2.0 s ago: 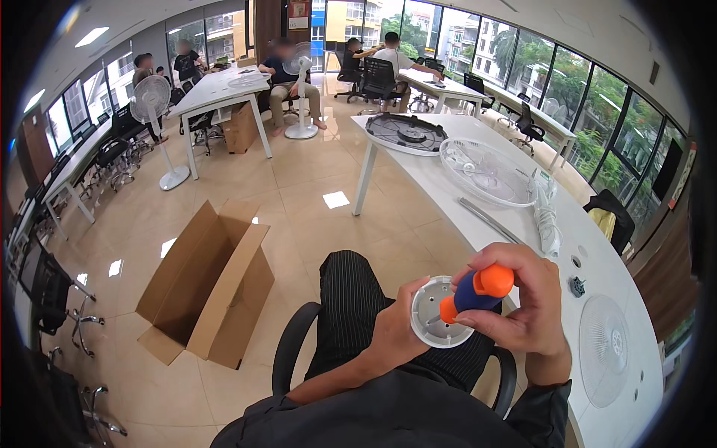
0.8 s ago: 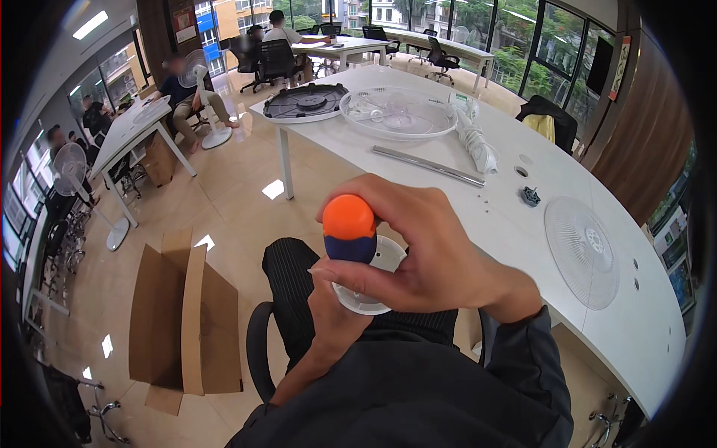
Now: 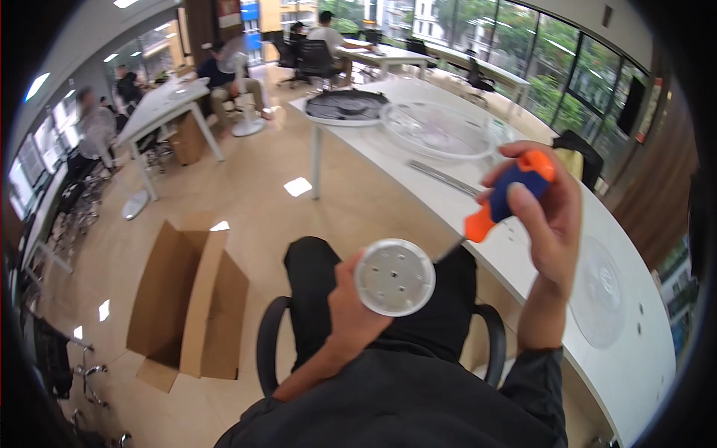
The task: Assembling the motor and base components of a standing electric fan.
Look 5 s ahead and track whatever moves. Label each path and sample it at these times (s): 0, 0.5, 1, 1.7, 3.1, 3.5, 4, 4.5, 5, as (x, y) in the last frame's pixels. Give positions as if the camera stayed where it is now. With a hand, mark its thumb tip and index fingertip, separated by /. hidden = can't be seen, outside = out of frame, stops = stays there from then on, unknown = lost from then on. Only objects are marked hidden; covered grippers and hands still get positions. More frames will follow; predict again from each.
orange and blue screwdriver: (504, 199) (487, 221) (481, 234) (483, 245) (515, 200) (467, 199) (449, 199) (439, 197) (405, 208)
right hand: (514, 190)/(507, 152) (485, 220)/(481, 178) (481, 257)/(464, 183) (491, 274)/(465, 195) (545, 195)/(535, 144) (485, 191)/(479, 145) (460, 200)/(448, 146) (446, 205)/(422, 143) (394, 225)/(377, 169)

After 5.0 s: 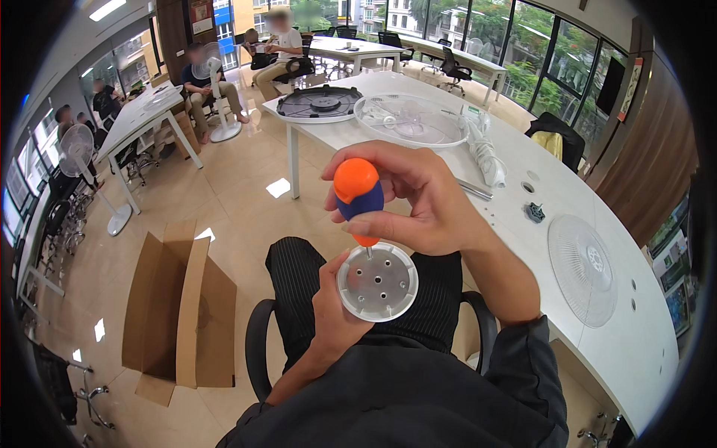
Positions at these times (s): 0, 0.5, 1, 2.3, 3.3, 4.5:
orange and blue screwdriver: (360, 202) (437, 230) (395, 244) (513, 176) (532, 252) (526, 247)
white fan stand column: (378, 282) (375, 276) (375, 282) (346, 279) (322, 270) (382, 240)
left hand: (385, 298)/(347, 252) (388, 294)/(347, 247) (389, 294)/(346, 250) (361, 296)/(320, 249) (318, 260)/(316, 250) (330, 215)/(354, 220)
right hand: (350, 221)/(328, 165) (453, 261)/(422, 157) (414, 262)/(381, 179) (531, 181)/(536, 146) (529, 267)/(535, 258) (382, 232)/(401, 208)

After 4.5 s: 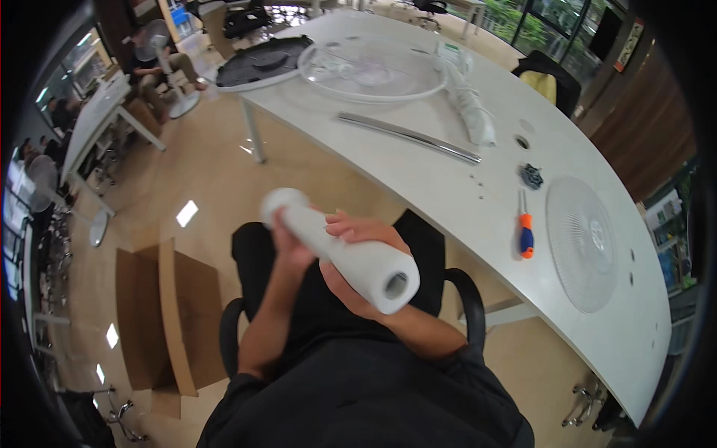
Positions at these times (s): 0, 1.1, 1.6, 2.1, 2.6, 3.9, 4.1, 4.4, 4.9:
white fan stand column: (339, 246) (289, 264) (264, 243) (248, 250) (247, 253) (370, 204) (392, 220) (373, 236) (298, 334)
chrome metal tube: (411, 134) (406, 137) (425, 69) (418, 326) (405, 249) (583, 206) (511, 150) (281, 245) (263, 318)
left hand: (282, 207)/(312, 208) (213, 228)/(226, 220) (197, 245)/(211, 234) (190, 260)/(202, 248) (180, 268)/(191, 255) (310, 220)/(335, 218) (334, 240)/(357, 238) (345, 255)/(364, 257) (325, 265)/(322, 249)
right hand: (324, 267)/(344, 237) (422, 150)/(427, 138) (462, 151)/(466, 135) (469, 305)/(491, 259) (442, 253)/(463, 220) (561, 142)/(662, 135) (504, 87)/(504, 57) (367, 165)/(334, 172) (317, 268)/(290, 231)

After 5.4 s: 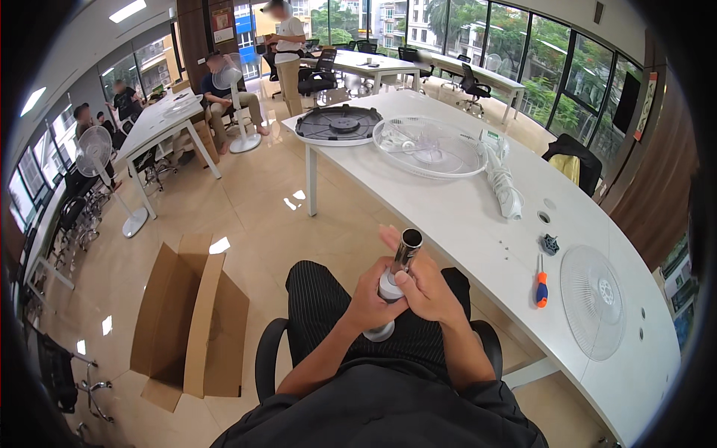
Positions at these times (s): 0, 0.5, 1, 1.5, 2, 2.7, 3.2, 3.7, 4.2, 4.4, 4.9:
white fan stand column: (388, 297) (391, 287) (391, 287) (391, 295) (391, 291) (401, 308) (387, 302) (363, 274) (349, 260) (341, 271) (340, 294)
chrome metal tube: (406, 253) (402, 253) (399, 263) (388, 272) (391, 263) (398, 292) (389, 300) (366, 302) (354, 288) (367, 287) (372, 292)
white fan grille holding blade and small parts: (429, 147) (429, 147) (429, 147) (429, 147) (429, 147) (429, 147) (429, 147) (426, 152) (421, 160) stops
left hand: (412, 295)/(405, 265) (418, 281)/(400, 250) (420, 286)/(403, 259) (410, 296)/(397, 267) (415, 289)/(398, 267) (404, 302)/(409, 288) (401, 306)/(400, 290) (376, 304)/(378, 287) (359, 291)/(367, 277) (367, 289)/(375, 280) (379, 303)/(379, 280)
right hand: (398, 273)/(387, 240) (400, 259)/(391, 242) (401, 267)/(388, 255) (421, 258)/(404, 232) (508, 248)/(514, 247) (514, 247)/(521, 245) (420, 191)/(426, 177) (420, 180)/(433, 188) (370, 158)/(376, 153) (377, 161)/(384, 158) (373, 152)/(380, 150)

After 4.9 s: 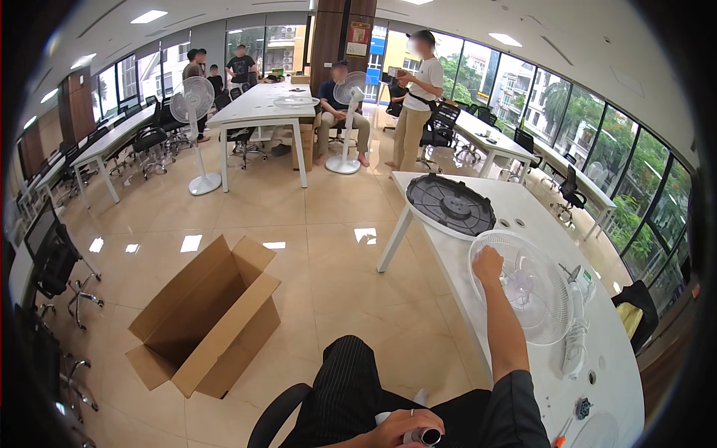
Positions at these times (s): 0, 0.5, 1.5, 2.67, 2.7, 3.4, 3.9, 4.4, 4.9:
white fan stand column: (394, 424) (413, 395) (432, 424) (430, 414) (430, 414) (426, 421) (421, 411) (432, 424) (427, 426)
chrome metal tube: (426, 437) (417, 340) (461, 381) (470, 371) (470, 369) (456, 366) (448, 365) (447, 374) (434, 375)
small white knob screw: hidden (479, 349) (474, 396) hidden hidden (458, 393) (459, 393) (460, 392) (445, 410)
left hand: outside/(438, 428) (424, 348)/(418, 352) (472, 395)/(459, 386) (468, 372)/(478, 375) (469, 370)/(477, 373) (463, 381)/(462, 380) (449, 372)/(456, 370) (444, 379)/(458, 374) (434, 383)/(443, 377)
right hand: (477, 255)/(484, 255) (476, 355)/(477, 343) (477, 401)/(469, 390) (466, 363)/(448, 354) (466, 362)/(445, 357) (464, 392)/(448, 385) (453, 375)/(436, 365) (458, 396)/(451, 386) (441, 415)/(450, 404)

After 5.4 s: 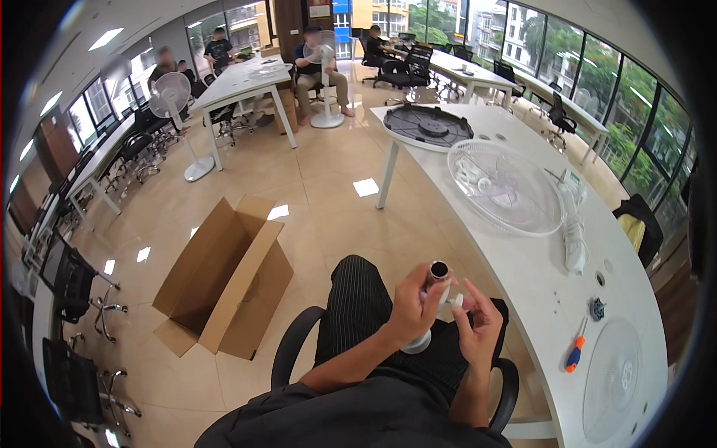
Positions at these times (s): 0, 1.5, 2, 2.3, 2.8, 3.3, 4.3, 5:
left hand: (439, 280)/(443, 274) (445, 286)/(450, 280) (446, 285)/(449, 280) (446, 285)/(449, 280) (440, 280)/(446, 277) (437, 275)/(441, 270) (443, 284)/(446, 279) (450, 292)/(450, 282)
right hand: (455, 307)/(459, 289) (456, 309)/(453, 305) (451, 314)/(450, 305) (456, 308)/(459, 297) (451, 306)/(448, 310) (446, 306)/(448, 297) (449, 311)/(450, 302) (449, 315)/(452, 302)

